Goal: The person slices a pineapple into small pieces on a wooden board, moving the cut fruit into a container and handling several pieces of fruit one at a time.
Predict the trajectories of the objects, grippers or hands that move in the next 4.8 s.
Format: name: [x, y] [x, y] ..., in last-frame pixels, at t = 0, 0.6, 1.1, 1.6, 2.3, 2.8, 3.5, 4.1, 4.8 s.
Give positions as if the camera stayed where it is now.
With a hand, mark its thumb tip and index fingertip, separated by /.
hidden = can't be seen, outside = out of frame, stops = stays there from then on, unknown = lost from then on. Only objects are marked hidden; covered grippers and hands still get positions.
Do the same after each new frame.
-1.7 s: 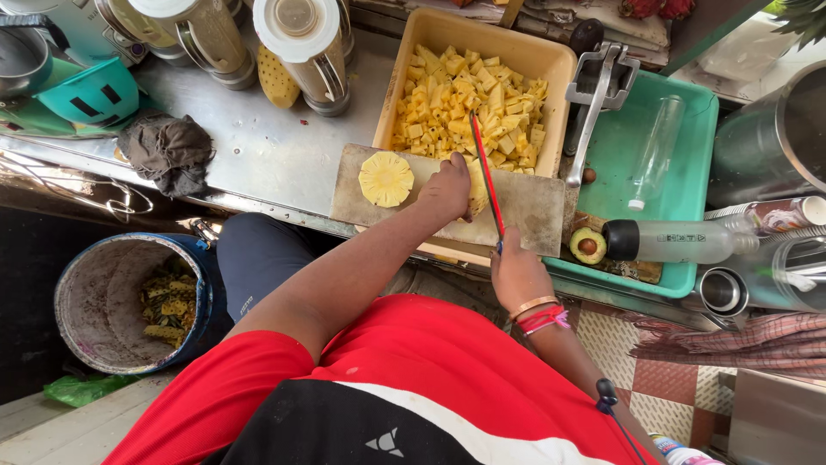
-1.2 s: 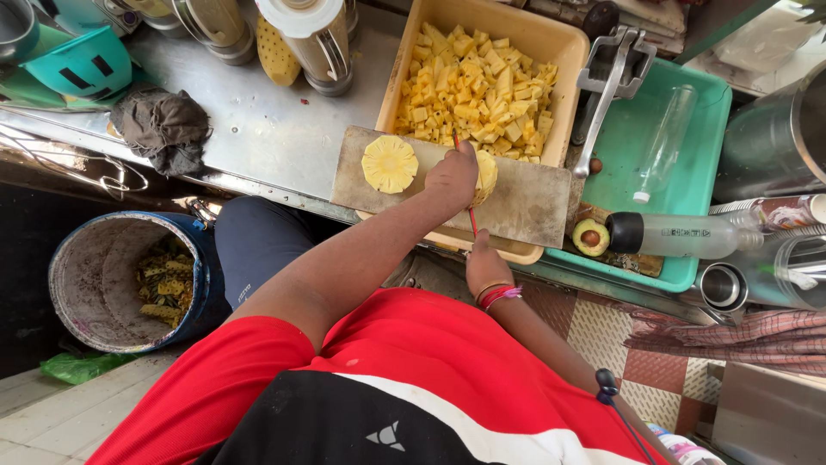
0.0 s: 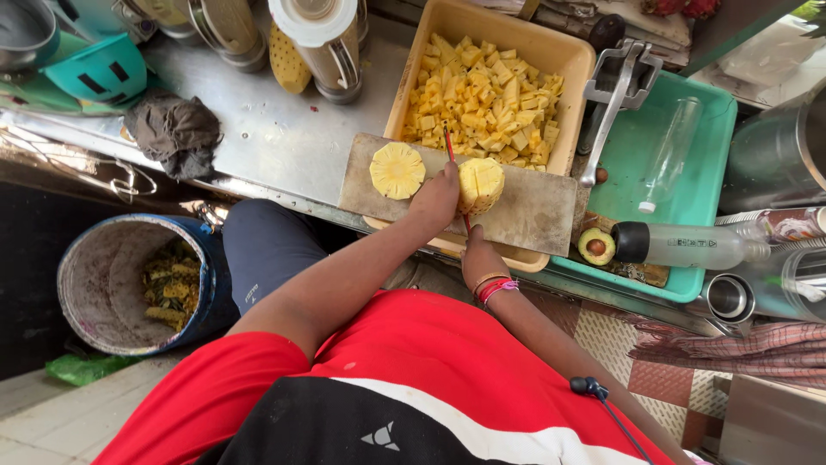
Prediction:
red knife with blue handle: [458, 191] [522, 282] [516, 230] [512, 224] [485, 219] [526, 232] [496, 196] [489, 211] [466, 196]
stack of pineapple slices: [479, 185] [473, 190] [477, 164] hidden hidden hidden hidden hidden hidden
peeled pineapple half: [398, 171] [398, 171] [398, 171] [398, 171] [408, 172] [488, 188] [482, 201] stops
left hand: [448, 193]/[448, 173] [473, 238]/[465, 196] [488, 204]/[503, 182] [510, 130]/[502, 102] [407, 205]/[393, 142] [483, 208]/[468, 161] [462, 232]/[453, 163] [456, 224]/[449, 164] [453, 224]/[448, 165]
right hand: [461, 249]/[473, 237] [523, 339]/[530, 326] [501, 267]/[507, 264] [500, 268]/[506, 267] [496, 261]/[506, 257] [517, 279]/[518, 280] [495, 257]/[505, 246] [494, 271]/[506, 259] [466, 250]/[477, 240]

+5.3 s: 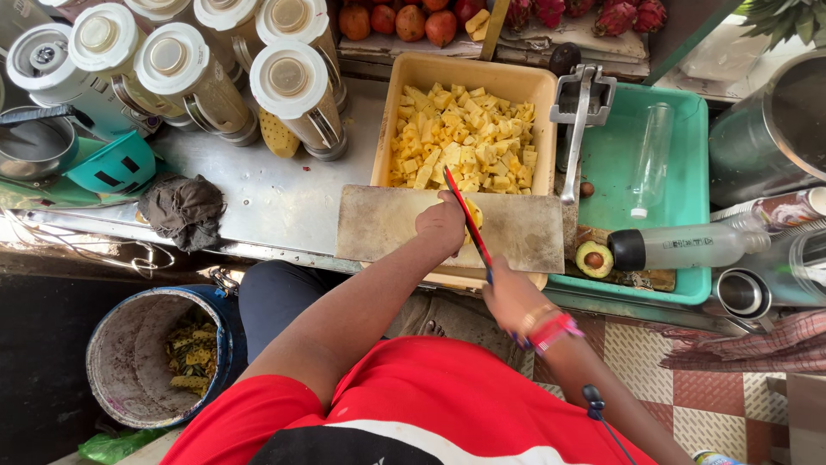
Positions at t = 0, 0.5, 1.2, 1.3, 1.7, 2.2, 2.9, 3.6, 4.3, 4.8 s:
red knife with blue handle: [471, 227] [464, 225] [476, 234] [477, 240] [482, 222] [472, 235] [463, 223] [507, 311] [530, 276] [474, 221]
peeled pineapple half: [467, 220] [469, 221] [422, 226] [432, 226] [467, 229] [471, 225] [468, 222] [468, 227] [461, 237] [476, 231]
left hand: [454, 235]/[437, 198] [452, 246]/[441, 196] [418, 257]/[408, 201] [432, 255]/[417, 201] [472, 263]/[448, 206] [464, 255]/[451, 211] [444, 231]/[436, 214] [445, 250]/[459, 194] [440, 262]/[482, 225] [468, 262]/[455, 210]
right hand: [488, 286]/[497, 274] [470, 281]/[480, 270] [475, 281]/[482, 275] [481, 286]/[490, 280] [493, 279]/[502, 266] [485, 290]/[495, 280] [479, 279]/[489, 269] [525, 372]/[533, 356] [532, 340]/[534, 328] [489, 278]/[499, 265]

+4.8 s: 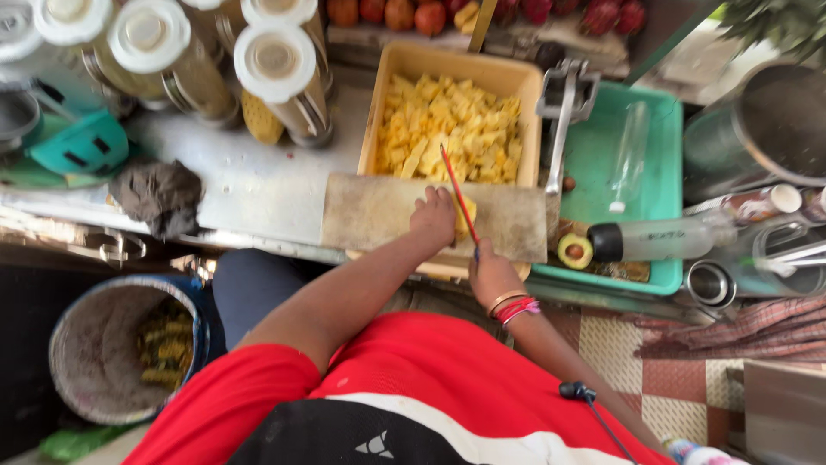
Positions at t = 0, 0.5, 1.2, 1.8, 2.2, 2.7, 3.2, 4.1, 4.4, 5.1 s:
red knife with blue handle: [461, 203] [463, 222] [458, 209] [440, 203] [486, 267] [499, 223] [475, 179] [472, 180] [485, 196] [484, 180]
wooden cutting board: [435, 218] [435, 218] [435, 218] [435, 218] [435, 218] [437, 191] [440, 193] [433, 214] stops
peeled pineapple half: [461, 214] [462, 207] [466, 202] [458, 196] [457, 196] [449, 193] [440, 154] hidden hidden hidden
whole peeled pineapple: [261, 118] [261, 118] [261, 118] [261, 118] [261, 118] [261, 118] [261, 118] [236, 76] [269, 100] [236, 126]
left hand: [452, 245]/[441, 193] [451, 238]/[440, 188] [441, 220]/[431, 195] [434, 205]/[426, 195] [433, 221]/[422, 190] [360, 196]/[318, 161] [364, 197]/[325, 159] [267, 99]/[231, 88] [285, 86]/[247, 68] [258, 135]/[230, 135]
right hand: [473, 260]/[483, 248] [467, 276]/[480, 265] [466, 266]/[478, 254] [453, 263]/[467, 252] [502, 319]/[512, 307] [532, 236]/[542, 228] [514, 188]/[526, 179] [477, 206]/[471, 219] [489, 216]/[483, 232] [489, 214]/[485, 224]

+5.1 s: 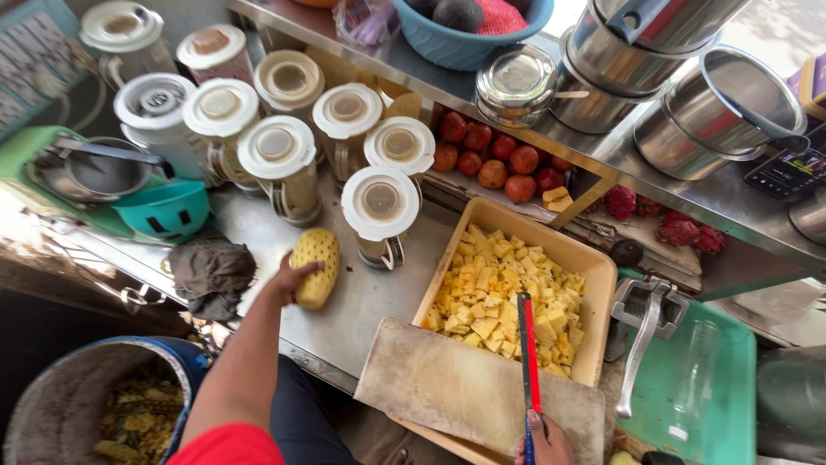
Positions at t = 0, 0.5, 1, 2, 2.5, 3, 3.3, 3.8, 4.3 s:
red knife with blue handle: [529, 368] [535, 391] outside [547, 443] [543, 436] [531, 409] outside [531, 433] [514, 414]
whole peeled pineapple: [314, 267] [370, 416] outside [491, 426] [509, 450] [505, 435] [500, 431] [501, 428] [499, 421]
left hand: [321, 264]/[293, 251] [368, 393]/[354, 349] [455, 446]/[480, 377] [471, 425]/[475, 351] [476, 458]/[497, 388] [475, 449]/[488, 382] [470, 444]/[488, 389] [473, 443]/[488, 389] [473, 437]/[488, 385]
right hand: [530, 411]/[521, 416] [517, 427]/[518, 434] outside outside outside outside outside outside outside/[525, 464]

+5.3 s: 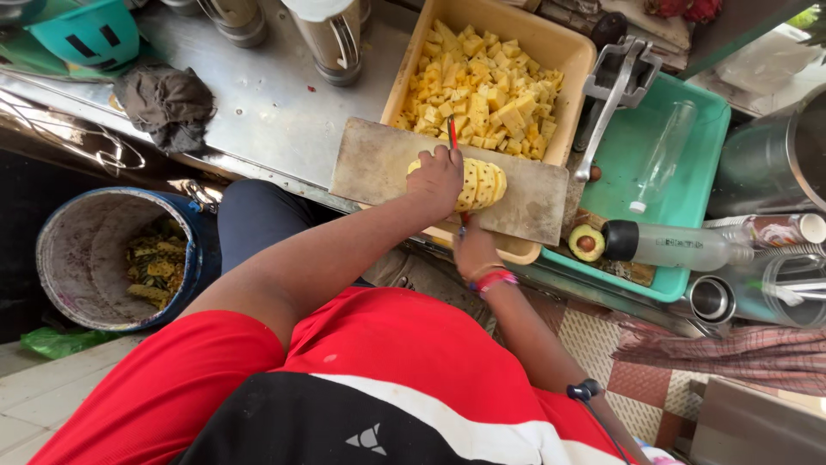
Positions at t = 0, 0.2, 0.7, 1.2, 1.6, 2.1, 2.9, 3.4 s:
red knife with blue handle: [458, 178] [482, 185] [479, 171] [469, 174] [440, 189] [491, 238] [529, 197] [509, 180]
whole peeled pineapple: [463, 182] [464, 183] [462, 185] [462, 186] [463, 187] [478, 186] [492, 195] [501, 200]
peeled pineapple half: hidden hidden hidden hidden hidden [391, 171] [383, 186] [383, 186]
left hand: [446, 210]/[447, 160] [448, 189]/[446, 159] [436, 212]/[430, 163] [437, 213]/[430, 163] [437, 215]/[432, 160] [376, 204]/[376, 139] [461, 161]/[470, 183] [490, 208]/[488, 176]
right hand: [454, 233]/[468, 221] [481, 250]/[498, 237] [478, 238]/[493, 229] [467, 240]/[481, 231] [440, 251]/[456, 240] [487, 293]/[495, 285] [521, 261]/[531, 254] [503, 247]/[519, 235]

